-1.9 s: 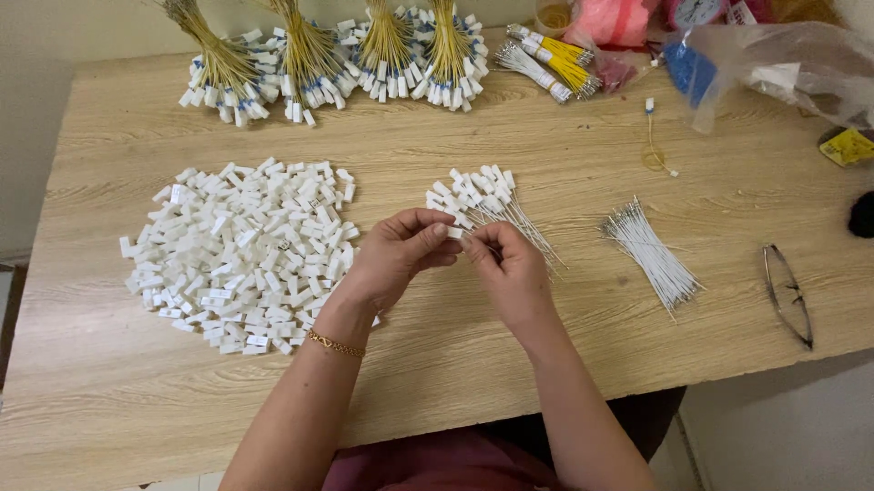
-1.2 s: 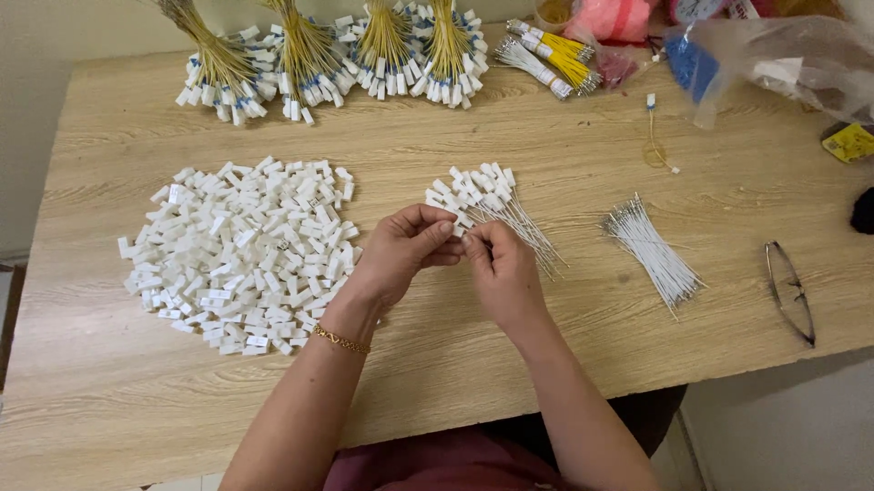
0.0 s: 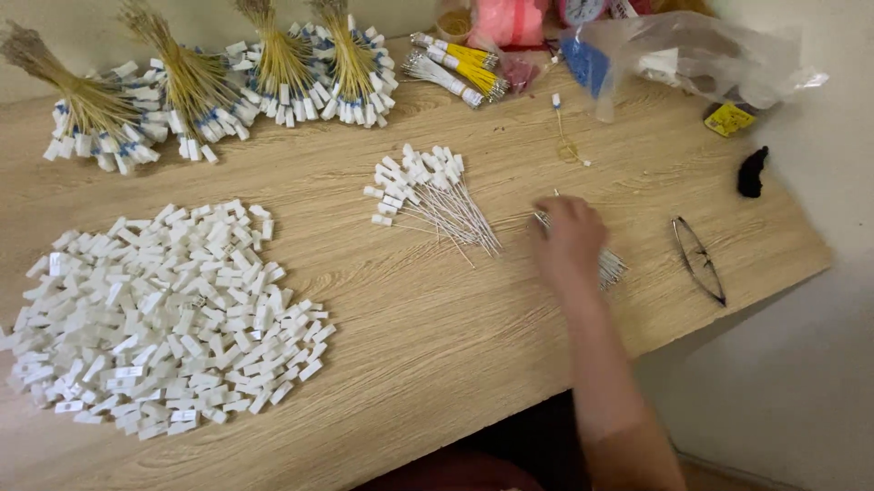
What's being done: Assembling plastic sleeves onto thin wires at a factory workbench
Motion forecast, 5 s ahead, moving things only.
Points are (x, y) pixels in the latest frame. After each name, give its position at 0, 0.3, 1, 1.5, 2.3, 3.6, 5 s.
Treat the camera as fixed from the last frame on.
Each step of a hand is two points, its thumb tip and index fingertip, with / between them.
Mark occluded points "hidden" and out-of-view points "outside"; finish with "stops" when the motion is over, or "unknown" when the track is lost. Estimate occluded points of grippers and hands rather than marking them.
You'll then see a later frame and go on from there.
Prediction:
white plastic sleeve: hidden hidden hidden hidden (382, 260) (381, 273) (402, 236)
thin white wire: hidden hidden hidden hidden (400, 273) (388, 282) (459, 263)
left hand: (367, 48)/outside (445, 159)/(448, 109) (299, 304)/(297, 283) (310, 311)/(302, 305) (367, 272)/(378, 247) (367, 278)/(374, 267) (338, 309)/(338, 299)
right hand: (531, 223)/(537, 207) (560, 244)/(567, 228) (562, 227)/(559, 227) (529, 236)/(529, 229) (409, 267)/(408, 277) (389, 279)/(391, 286) (577, 231)/(588, 229)

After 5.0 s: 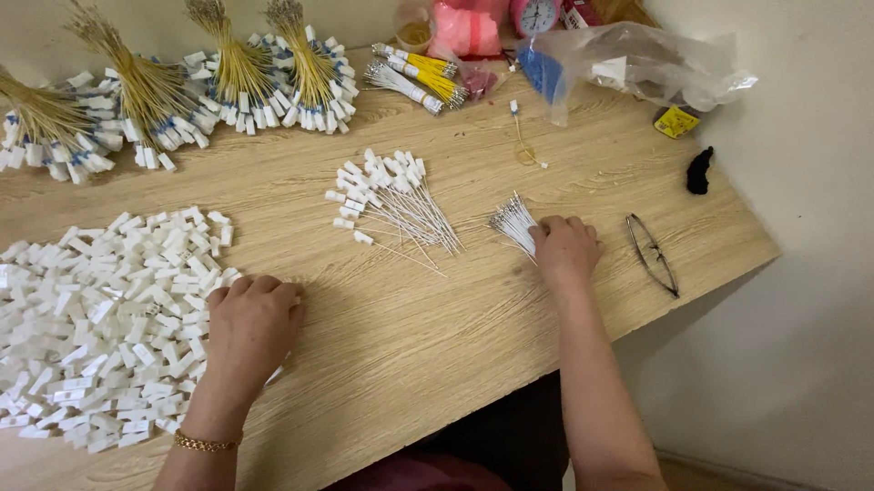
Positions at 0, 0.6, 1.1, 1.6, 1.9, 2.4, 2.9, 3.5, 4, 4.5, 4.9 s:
small bunch of white wires: hidden (521, 214) (549, 191) (543, 205) (547, 200) (610, 173) (585, 179) (600, 221) (566, 228) (490, 237) (445, 257)
left hand: (297, 309)/(297, 300) (302, 308)/(300, 301) (312, 304)/(314, 293) (526, 304)/(537, 261) (549, 289)/(550, 240) (556, 287)/(549, 239) (472, 265)/(469, 259) (543, 327)/(529, 281) (416, 260)/(417, 255) (378, 199)/(377, 200) (283, 275)/(283, 260)
right hand: (533, 228)/(544, 226) (530, 232)/(535, 233) (555, 207)/(550, 198) (539, 216)/(542, 213) (545, 211)/(549, 220) (592, 187)/(587, 194) (575, 192)/(566, 199) (585, 230)/(573, 238) (549, 241)/(542, 248) (476, 253)/(471, 258) (427, 273)/(426, 276)

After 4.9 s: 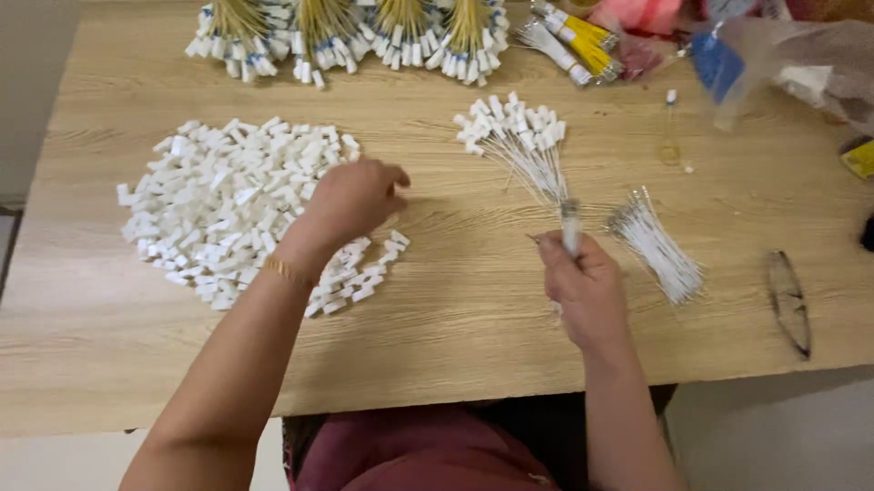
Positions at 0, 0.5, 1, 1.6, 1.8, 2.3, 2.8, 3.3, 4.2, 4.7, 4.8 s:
small bunch of white wires: (569, 232) (505, 221) (512, 194) (501, 202) (499, 201) (490, 202) (491, 205) (492, 210) (550, 191) (502, 199) (500, 200)
thin white wire: hidden (478, 227) (480, 202) (479, 200) (479, 201) hidden hidden hidden (487, 204) stops
left hand: (401, 206)/(403, 193) (404, 239)/(404, 232) (452, 198)/(465, 185) (446, 183)/(464, 187) (445, 184)/(464, 187) (452, 186)/(459, 195) (461, 190)/(468, 201) (466, 196)/(473, 204) (396, 161)/(392, 146) (356, 154)/(358, 157) (356, 157)/(360, 161)
right hand: (546, 242)/(542, 246) (490, 230)/(486, 237) (491, 207)/(491, 205) (492, 209)/(497, 204) (489, 209)/(494, 206) (490, 212)/(491, 207) (484, 215)/(488, 212) (488, 222)/(493, 222) (543, 198)/(538, 217) (489, 208)/(487, 217) (489, 210)/(484, 218)

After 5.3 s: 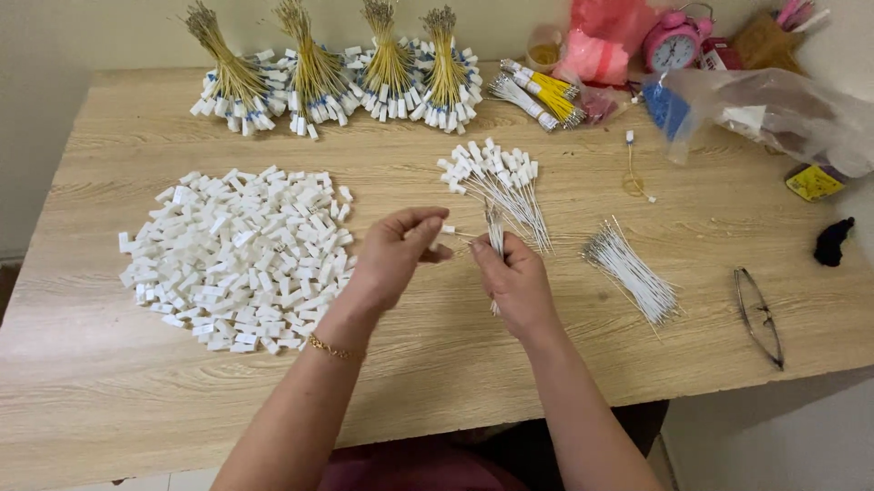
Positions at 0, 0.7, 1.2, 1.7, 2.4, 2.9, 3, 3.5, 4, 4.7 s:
small bunch of white wires: (496, 235) (500, 245) (482, 247) (475, 251) (480, 249) (481, 243) (480, 242) (470, 229) (471, 221) (507, 221)
white plastic sleeve: (433, 244) (445, 248) (437, 243) (444, 238) (445, 236) (451, 239) (450, 237) (448, 231) (452, 224) (438, 210)
left hand: (436, 222)/(442, 211) (439, 229)/(445, 222) (429, 221)/(439, 216) (430, 217)/(424, 212) (426, 216)/(425, 217) (437, 221)/(430, 222) (435, 218)/(429, 220) (432, 213)/(426, 214) (440, 203)/(434, 208) (356, 191)/(357, 192)
right hand: (476, 245)/(474, 250) (475, 252)/(478, 255) (466, 253)/(463, 265) (466, 253)/(464, 266) (468, 250)/(467, 265) (468, 247)/(468, 261) (470, 244)/(471, 256) (457, 235)/(460, 248) (459, 230)/(459, 236) (488, 229)/(488, 240)

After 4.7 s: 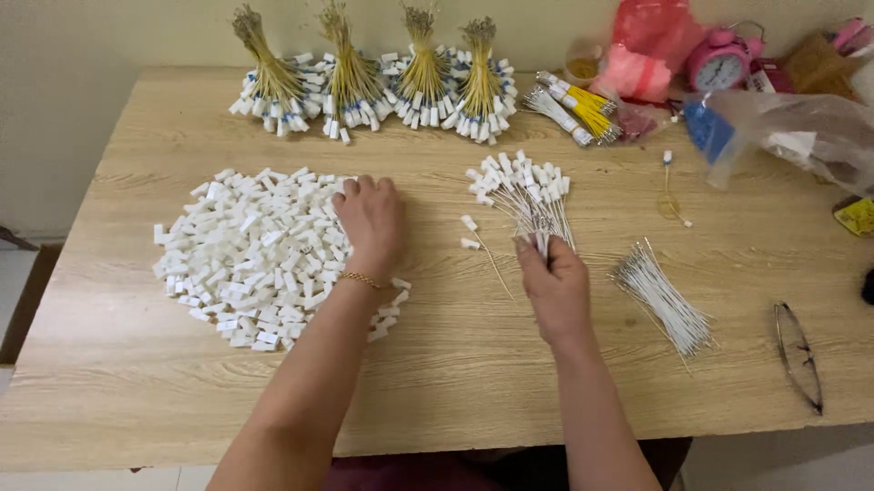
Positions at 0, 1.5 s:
left hand: (386, 197)/(387, 197) (477, 226)/(475, 210)

